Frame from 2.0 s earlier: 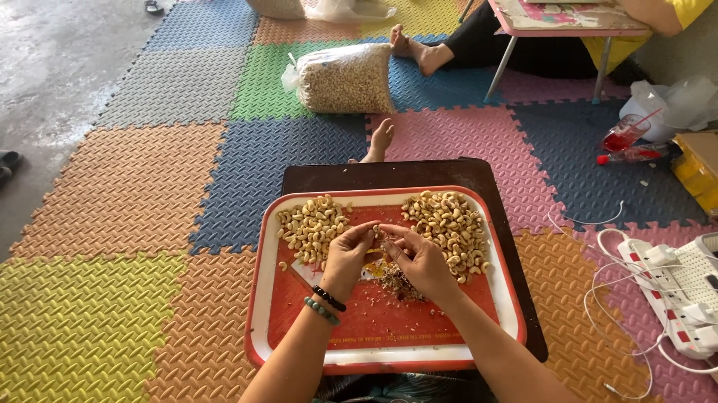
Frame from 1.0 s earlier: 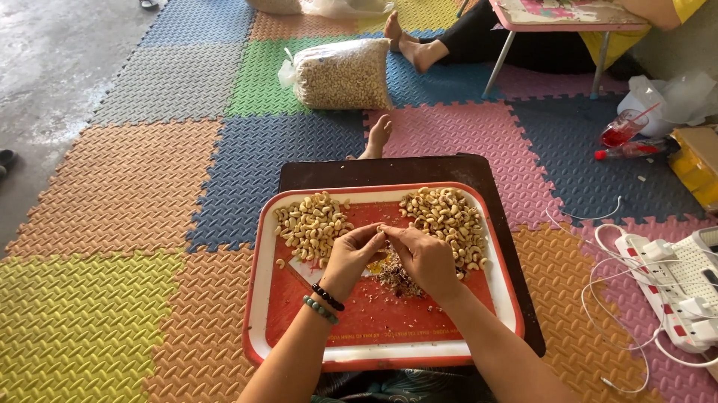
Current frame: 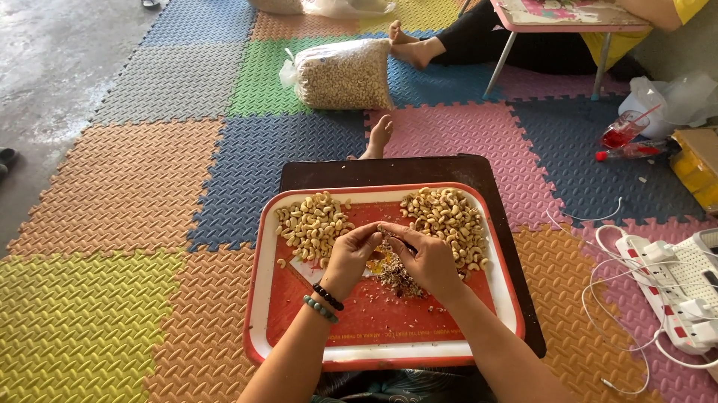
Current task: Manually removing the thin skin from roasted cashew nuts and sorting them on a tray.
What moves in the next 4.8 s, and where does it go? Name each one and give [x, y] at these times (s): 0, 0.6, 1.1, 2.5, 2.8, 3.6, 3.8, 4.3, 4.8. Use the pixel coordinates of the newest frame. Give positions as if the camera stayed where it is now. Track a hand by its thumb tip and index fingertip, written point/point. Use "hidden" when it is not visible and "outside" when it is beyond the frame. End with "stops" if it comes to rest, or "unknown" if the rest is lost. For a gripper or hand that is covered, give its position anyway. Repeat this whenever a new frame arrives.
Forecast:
small black-handled peeling knife: [404, 243] [400, 243] [403, 245] hidden hidden [411, 228] [412, 229] [407, 232] [401, 244]
cashew nut: hidden hidden hidden hidden hidden [402, 230] [392, 231] [380, 232] [377, 229]
left hand: [378, 236]/[381, 223] [375, 233]/[381, 223] [372, 230]/[377, 220] [376, 233]/[381, 230] [373, 230]/[379, 233] [351, 234]/[341, 203] [378, 238]/[378, 222] [374, 232]/[378, 224] [372, 232]/[374, 222]
right hand: [388, 242]/[380, 224] [390, 239]/[382, 225] [389, 241]/[381, 230] [392, 240]/[382, 223] [400, 233]/[392, 218] [408, 235]/[403, 201] [399, 236]/[399, 199] [395, 234]/[398, 201] [387, 240]/[378, 227]

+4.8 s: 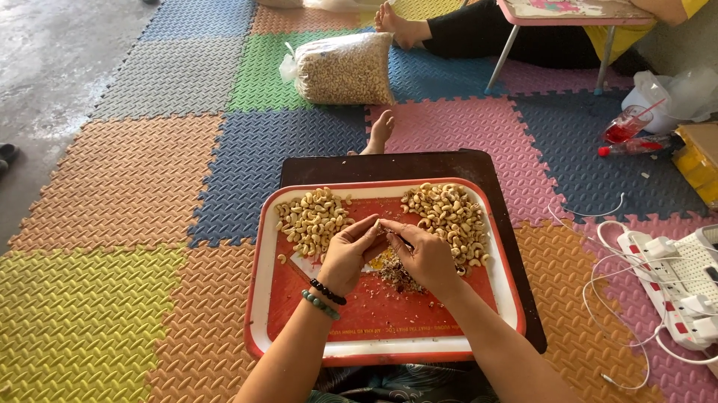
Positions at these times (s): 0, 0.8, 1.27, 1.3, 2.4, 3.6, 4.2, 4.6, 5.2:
small black-handled peeling knife: [403, 241] [404, 242] [404, 241] [404, 241] [405, 239] [406, 240] [410, 234] [407, 241] [470, 235]
left hand: [374, 228]/[375, 218] [377, 229]/[378, 224] [376, 229]/[377, 227] [376, 229]/[377, 227] [375, 229]/[379, 226] [384, 232]/[378, 227] [388, 234]/[380, 229] [380, 230]/[376, 224] [359, 218]/[353, 202]
right hand: [388, 236]/[379, 223] [390, 237]/[381, 224] [393, 234]/[383, 223] [393, 234]/[383, 223] [391, 234]/[382, 223] [392, 235]/[383, 223] [401, 229]/[394, 218] [392, 236]/[385, 222] [436, 212]/[434, 193]

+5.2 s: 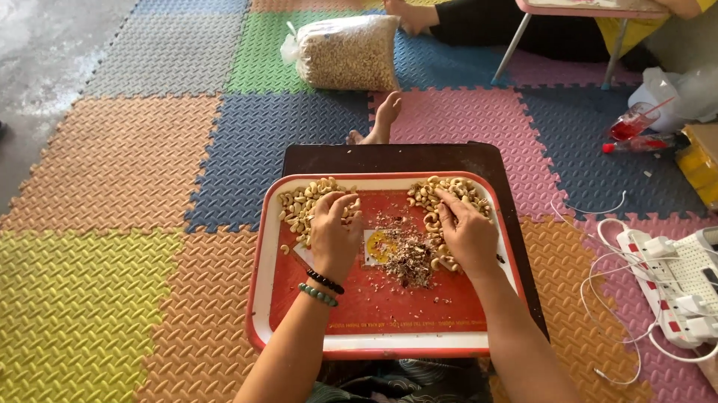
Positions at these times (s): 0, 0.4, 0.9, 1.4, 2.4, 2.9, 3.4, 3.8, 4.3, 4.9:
small black-handled peeling knife: [471, 233] [465, 237] [464, 238] [416, 228] [420, 229] [415, 235] [412, 237] [412, 240] [417, 230] [414, 239]
left hand: [360, 213]/[354, 197] [409, 258]/[413, 242] [402, 251]/[405, 238] [397, 243]/[397, 217] [384, 226]/[383, 218] [389, 227]/[383, 221] [386, 227]/[382, 217] [386, 227]/[384, 223] [384, 225]/[384, 215] [381, 226]/[384, 215]
right hand: [437, 208]/[436, 189] [434, 218]/[440, 186] [431, 221]/[435, 188] [397, 228]/[400, 196] [405, 225]/[396, 213] [396, 233]/[390, 217] [392, 232]/[385, 219] [395, 232]/[388, 223] [405, 228]/[396, 217] [396, 234]/[388, 224]

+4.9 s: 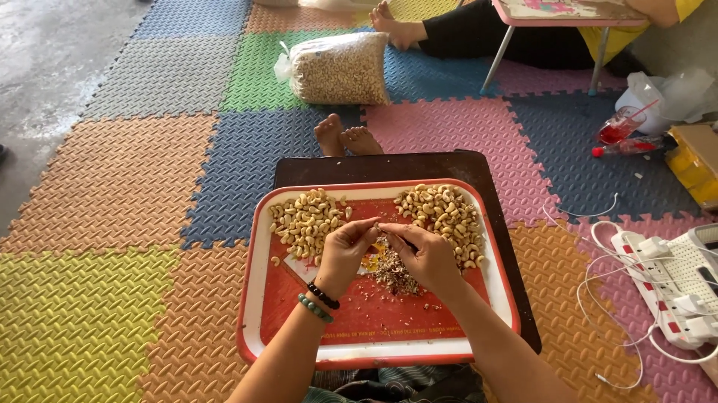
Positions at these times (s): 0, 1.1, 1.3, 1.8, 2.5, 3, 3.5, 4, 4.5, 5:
small black-handled peeling knife: [406, 243] [405, 241] [407, 242] [411, 240] [410, 240] [444, 225] [445, 240] [412, 242] [420, 236] [410, 237]
left hand: [374, 231]/[377, 219] [379, 234]/[379, 216] [379, 235]/[380, 218] [377, 235]/[380, 219] [374, 227]/[383, 225] [341, 218]/[332, 200] [392, 258]/[407, 249] [388, 252]/[391, 247] [392, 243]/[387, 233] [379, 230]/[380, 221]
right hand: [388, 238]/[379, 228] [387, 238]/[380, 222] [384, 240]/[379, 223] [393, 236]/[385, 222] [395, 232]/[388, 220] [429, 225]/[435, 190] [419, 244]/[417, 207] [411, 253]/[398, 219] [396, 240]/[410, 197] [390, 236]/[385, 217]

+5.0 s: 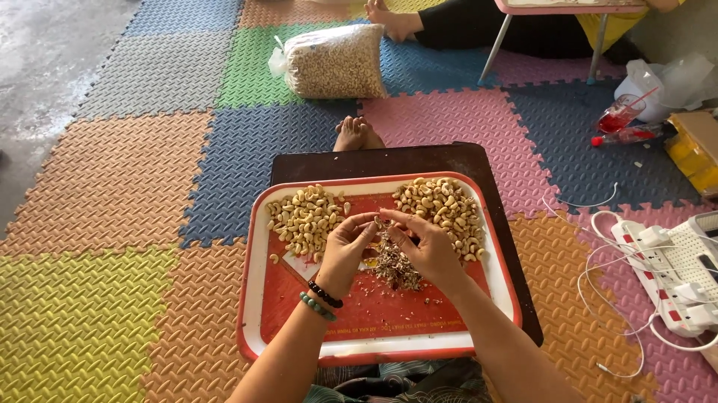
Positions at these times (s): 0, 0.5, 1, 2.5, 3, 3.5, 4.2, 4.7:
small black-handled peeling knife: [406, 231] [402, 235] [408, 227] [408, 231] [406, 232] [404, 236] [425, 221] [421, 224]
left hand: [375, 224]/[376, 215] [376, 226]/[377, 220] [376, 230]/[380, 223] [378, 228]/[382, 224] [373, 224]/[380, 221] [372, 226]/[378, 222] [381, 232]/[386, 226] [332, 207]/[322, 187]
right hand: [386, 230]/[380, 211] [387, 232]/[380, 220] [388, 226]/[384, 219] [388, 229]/[385, 221] [388, 228]/[382, 217] [383, 232]/[379, 219] [408, 214]/[405, 205] [408, 231]/[407, 198]

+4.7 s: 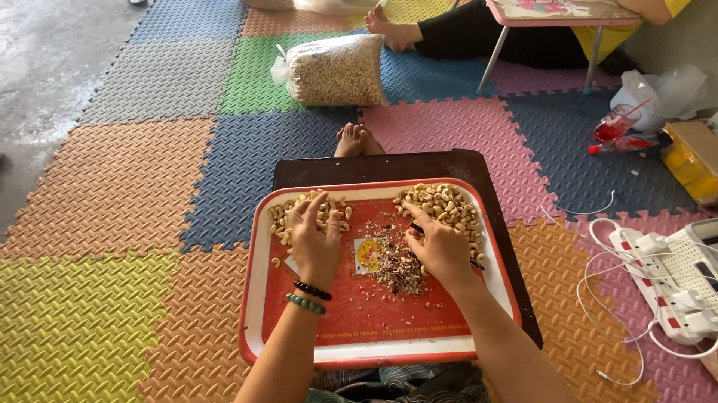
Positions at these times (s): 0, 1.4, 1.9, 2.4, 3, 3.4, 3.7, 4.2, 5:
small black-handled peeling knife: [422, 231] [396, 243] [399, 241] [405, 237] [400, 245] [402, 243] [397, 242] [398, 242] [420, 233]
left hand: [334, 213]/[325, 194] [375, 237]/[375, 223] [375, 234]/[377, 220] [371, 232]/[376, 222] [370, 232]/[376, 222] [371, 231]/[378, 223] [372, 228]/[378, 223] [374, 230]/[379, 225] [371, 228]/[374, 221]
right hand: [409, 237]/[408, 205] [384, 242]/[378, 229] [384, 243]/[380, 224] [389, 235]/[385, 221] [388, 239]/[377, 227] [387, 238]/[378, 227] [385, 239]/[378, 228] [387, 239]/[380, 225] [402, 223]/[396, 208]

